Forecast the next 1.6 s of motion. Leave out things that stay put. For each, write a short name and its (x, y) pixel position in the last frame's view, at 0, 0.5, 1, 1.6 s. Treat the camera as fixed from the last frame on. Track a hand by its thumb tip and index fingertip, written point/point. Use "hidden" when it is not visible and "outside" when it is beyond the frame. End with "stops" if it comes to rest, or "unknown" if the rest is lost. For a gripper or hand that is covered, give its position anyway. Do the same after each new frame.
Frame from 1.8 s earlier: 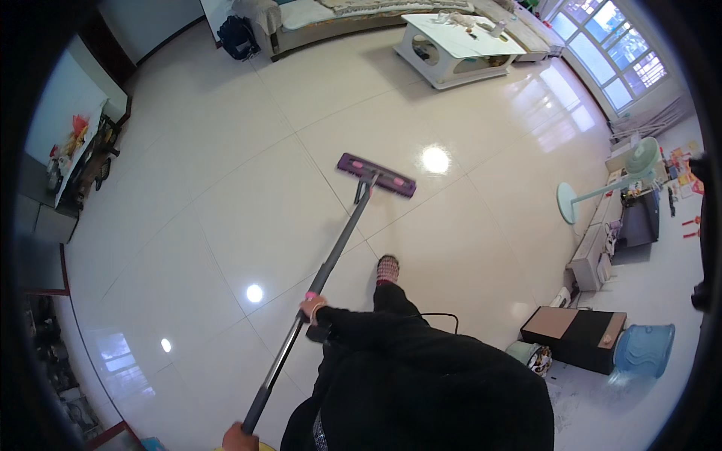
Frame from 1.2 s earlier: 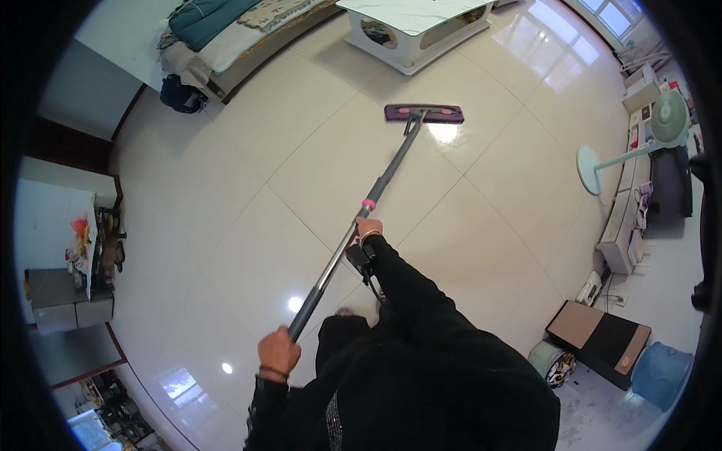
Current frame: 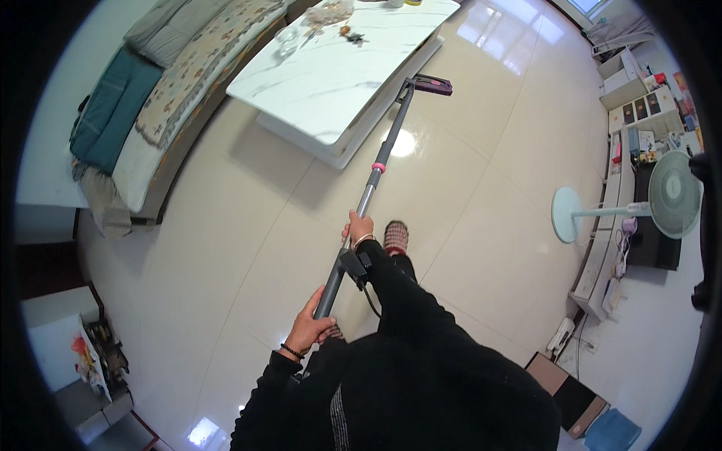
flat mop with purple head and grey handle: (381, 161) (440, 78) (412, 203) (397, 351)
left hand: (335, 322)/(325, 289) (429, 180)/(414, 159) (398, 377)/(392, 368) outside
right hand: (353, 210)/(352, 218) (421, 115)/(420, 125) (383, 271)/(386, 282) (376, 314)/(381, 325)

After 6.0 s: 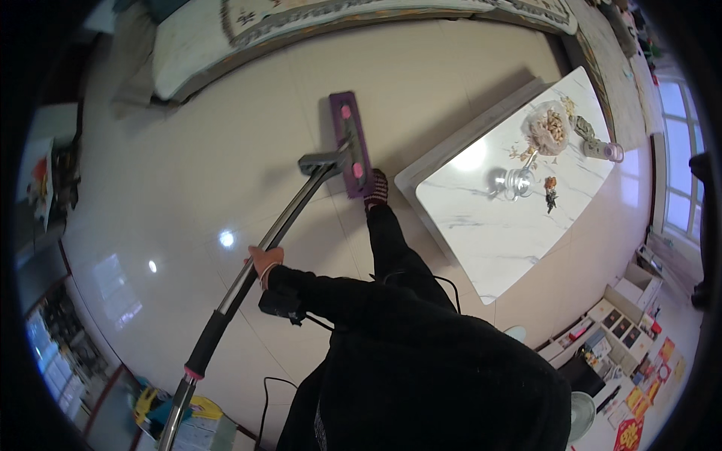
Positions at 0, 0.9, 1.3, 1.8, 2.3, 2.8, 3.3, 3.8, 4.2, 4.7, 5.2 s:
flat mop with purple head and grey handle: (205, 350) (466, 81) (343, 144) (243, 221) (422, 63) (448, 55) (313, 114) (195, 166) (428, 51) (436, 65) (228, 147)
right hand: (252, 245)/(262, 250) (452, 94)/(450, 99) (335, 151)/(333, 159) (253, 197)/(254, 203) (422, 66)/(418, 71) (434, 67)/(438, 79) (303, 121)/(296, 133) (226, 142)/(222, 151) (416, 62)/(412, 67) (424, 83)/(422, 97) (208, 174)/(217, 160)

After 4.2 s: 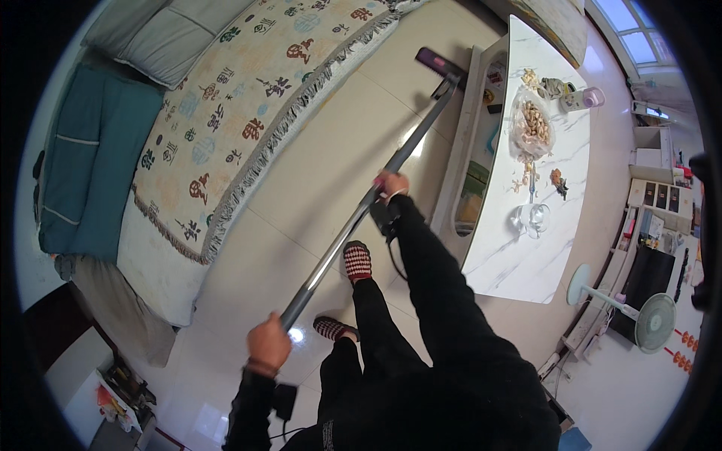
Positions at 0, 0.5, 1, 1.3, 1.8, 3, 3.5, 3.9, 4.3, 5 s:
flat mop with purple head and grey handle: (393, 167) (408, 173) (286, 351) (239, 415) (297, 270) (294, 450) (291, 368) (291, 293) (284, 354) outside
left hand: (281, 332)/(278, 325) (318, 324)/(314, 318) (213, 432)/(212, 430) outside (247, 405)/(238, 401) outside outside (294, 394)/(286, 389) (303, 439)/(298, 437) outside
right hand: (381, 169)/(381, 175) (400, 177)/(405, 188) (281, 366)/(279, 353) (232, 413)/(235, 415) (288, 277)/(294, 281) (296, 428)/(300, 427) (293, 357)/(294, 355) (288, 306)/(291, 308) (282, 375)/(287, 373) (310, 448)/(314, 447)

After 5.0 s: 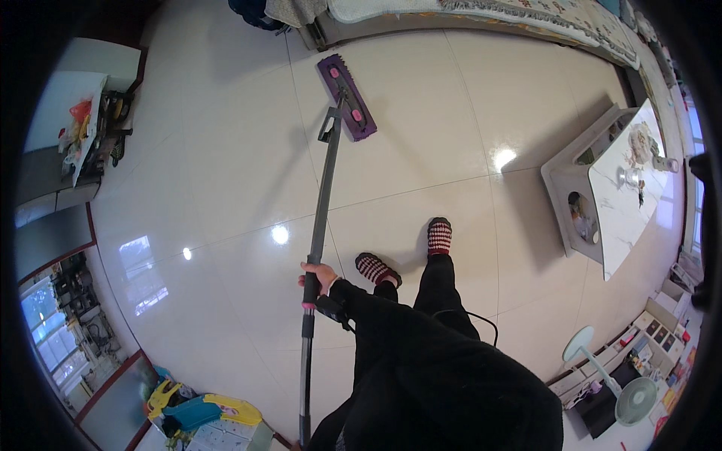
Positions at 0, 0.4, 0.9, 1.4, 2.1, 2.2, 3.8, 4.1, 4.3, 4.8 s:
flat mop with purple head and grey handle: (310, 294) (346, 279) (519, 178) (398, 291) (320, 385) (341, 377) outside (405, 445) (433, 434) (542, 367)
left hand: (303, 448)/(294, 444) (301, 447)/(295, 439) (403, 314)/(400, 305) (292, 430)/(291, 426) outside outside outside unknown
right hand: (302, 267)/(304, 272) (350, 241)/(350, 244) (512, 162)/(505, 172) (401, 255)/(401, 260) (337, 352)/(336, 354) (362, 340)/(360, 343) (355, 407)/(355, 413) (507, 334)/(502, 343) (562, 304)/(560, 305) (575, 298)/(569, 296)

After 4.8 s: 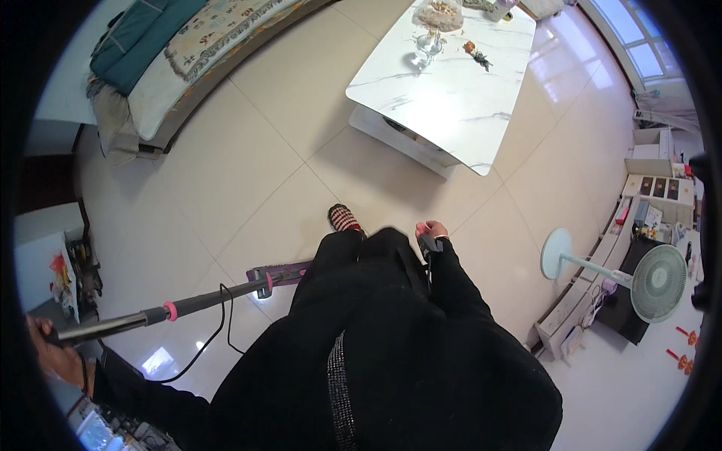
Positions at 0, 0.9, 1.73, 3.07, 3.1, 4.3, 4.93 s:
flat mop with purple head and grey handle: (183, 307) (179, 172) (155, 175) (235, 146) (240, 145) (499, 68) (473, 44)
white marble-top coffee table: (449, 77) (450, 78) (418, 63) (401, 45) (401, 45) (401, 45) (418, 42)
right hand: (429, 220)/(425, 221) (433, 149)/(421, 146) (355, 96)/(347, 92) (464, 241)/(456, 241) (463, 241)/(456, 241) (532, 62)/(528, 67) (508, 47)/(502, 61)

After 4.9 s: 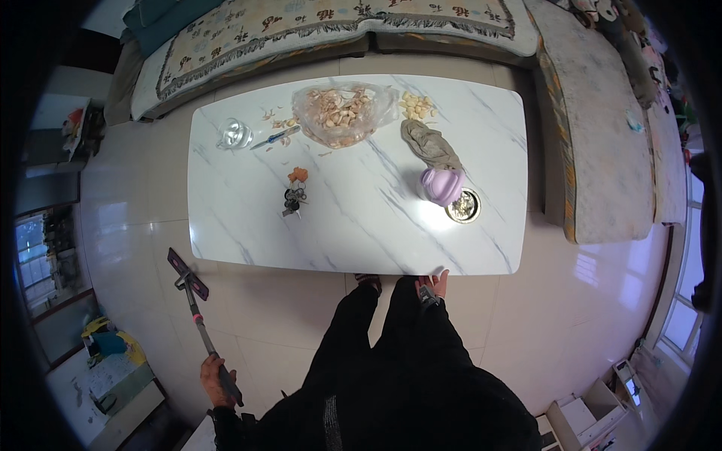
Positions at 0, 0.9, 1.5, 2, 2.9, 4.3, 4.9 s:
flat mop with purple head and grey handle: (196, 315) (202, 305) (184, 352) (168, 397) (165, 369) (218, 357) (227, 344)
white marble-top coffee table: (359, 175) (357, 178) (336, 176) stops
left hand: (232, 375)/(223, 363) (242, 368)/(229, 355) (232, 404)/(222, 399) outside outside (161, 387)/(157, 384) (167, 368)/(164, 361)
right hand: (448, 270)/(432, 273) (454, 258)/(436, 257) (430, 268)/(427, 272) (255, 337)/(260, 339) (179, 335)/(182, 338) (254, 333)/(256, 331) (250, 325)/(251, 325)

